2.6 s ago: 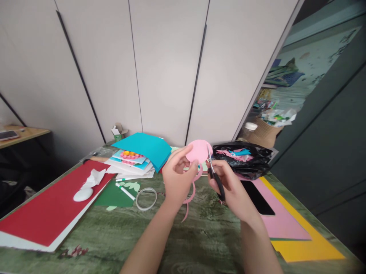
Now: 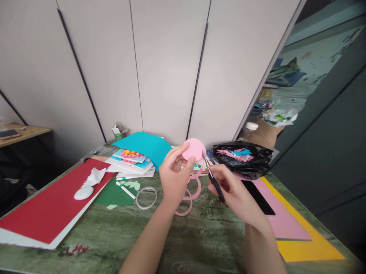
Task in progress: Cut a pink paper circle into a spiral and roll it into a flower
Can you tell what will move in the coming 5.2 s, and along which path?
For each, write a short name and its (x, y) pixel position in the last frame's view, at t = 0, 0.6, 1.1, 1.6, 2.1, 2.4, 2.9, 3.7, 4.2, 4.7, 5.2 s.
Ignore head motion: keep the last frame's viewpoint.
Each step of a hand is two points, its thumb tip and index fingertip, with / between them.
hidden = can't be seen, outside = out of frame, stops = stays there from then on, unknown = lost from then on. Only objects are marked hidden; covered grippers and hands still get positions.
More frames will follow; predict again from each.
pink spiral-cut paper circle: (194, 150) (200, 153) (198, 151) (196, 150) (199, 156) (198, 153) (195, 151) (198, 155) (196, 152) (195, 154) (197, 155)
left hand: (193, 158)/(188, 144) (198, 162)/(196, 147) (194, 160)/(196, 152) (193, 158)/(190, 145) (195, 162)/(196, 149) (192, 159)/(195, 153) (192, 158)/(189, 145) (194, 160)/(196, 151) (190, 156)/(190, 150) (191, 156)/(188, 145) (194, 157)/(192, 146)

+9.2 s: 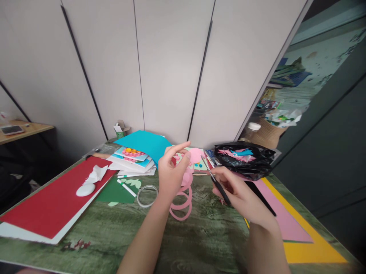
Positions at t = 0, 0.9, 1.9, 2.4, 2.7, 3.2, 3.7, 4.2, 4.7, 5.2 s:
black-handled scissors: (214, 179) (216, 176) (215, 179) (214, 177) (214, 180) (213, 184) (217, 181) (214, 180) (218, 185) (223, 169)
left hand: (188, 154)/(189, 143) (195, 158)/(197, 145) (195, 157)/(196, 148) (196, 158)/(199, 148) (192, 157)/(195, 145) (192, 156)/(195, 146) (192, 154)/(193, 145) (194, 157)/(193, 144) (192, 155)/(192, 144) (195, 156)/(200, 150)
right hand: (213, 186)/(207, 177) (214, 183)/(210, 173) (213, 186)/(209, 178) (213, 184)/(209, 176) (214, 188)/(209, 179) (215, 191)/(207, 182) (218, 186)/(211, 178) (214, 187)/(209, 179) (217, 196)/(211, 181) (218, 176)/(215, 165)

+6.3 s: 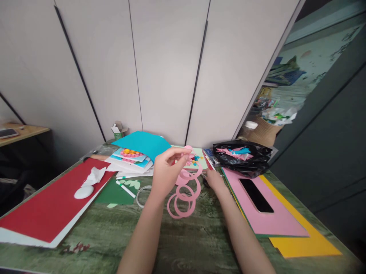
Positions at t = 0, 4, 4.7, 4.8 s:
pink spiral-cut paper circle: (188, 158) (206, 168) (205, 160) (205, 161)
black-handled scissors: (206, 180) (217, 181) stops
right hand: (204, 177)/(204, 171) (215, 166)/(219, 156) (212, 167)/(214, 153) (211, 166)/(213, 154)

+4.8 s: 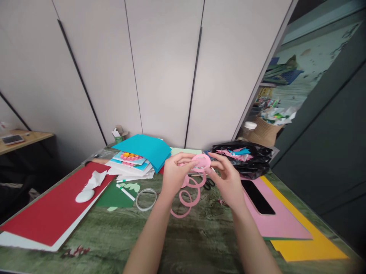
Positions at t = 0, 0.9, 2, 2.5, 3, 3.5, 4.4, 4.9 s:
pink spiral-cut paper circle: (201, 163) (202, 166) (202, 168) (204, 166) (198, 169) (199, 171) (200, 175) (210, 165)
left hand: (198, 162)/(197, 157) (196, 158)/(197, 151) (193, 163)/(194, 158) (195, 161)/(196, 153) (194, 168)/(194, 154) (192, 167)/(195, 157) (196, 174)/(199, 167) (191, 161)/(197, 164)
right hand: (206, 168)/(208, 156) (210, 167)/(209, 164) (213, 168)/(213, 168) (213, 167)/(214, 164) (205, 176)/(206, 156) (207, 172)/(206, 171) (205, 174)/(203, 169) (216, 166)/(215, 166)

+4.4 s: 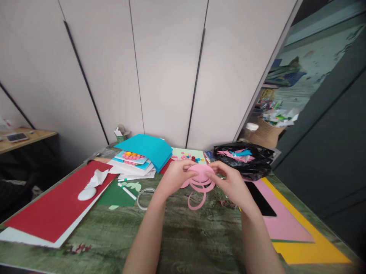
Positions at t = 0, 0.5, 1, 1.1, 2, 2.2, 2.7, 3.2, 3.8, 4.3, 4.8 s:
pink spiral-cut paper circle: (202, 175) (212, 166) (212, 167) (211, 167) (205, 168) (205, 169) (203, 176) (201, 173) (200, 176) (199, 177) (196, 174)
left hand: (198, 174)/(200, 167) (193, 161)/(198, 164) (195, 158)/(198, 151) (196, 159)/(197, 150) (197, 165)/(194, 151) (197, 165)/(194, 152) (197, 168)/(195, 155) (195, 165)/(193, 155) (198, 174)/(199, 172) (198, 174)/(202, 166) (198, 170)/(200, 163)
right hand: (207, 174)/(204, 169) (218, 166)/(217, 166) (216, 168)/(217, 168) (216, 167)/(217, 167) (212, 169)/(213, 169) (211, 170)/(211, 170) (211, 177)/(216, 149) (209, 173)/(207, 170) (208, 173)/(204, 169) (208, 173)/(205, 171) (202, 182)/(199, 165)

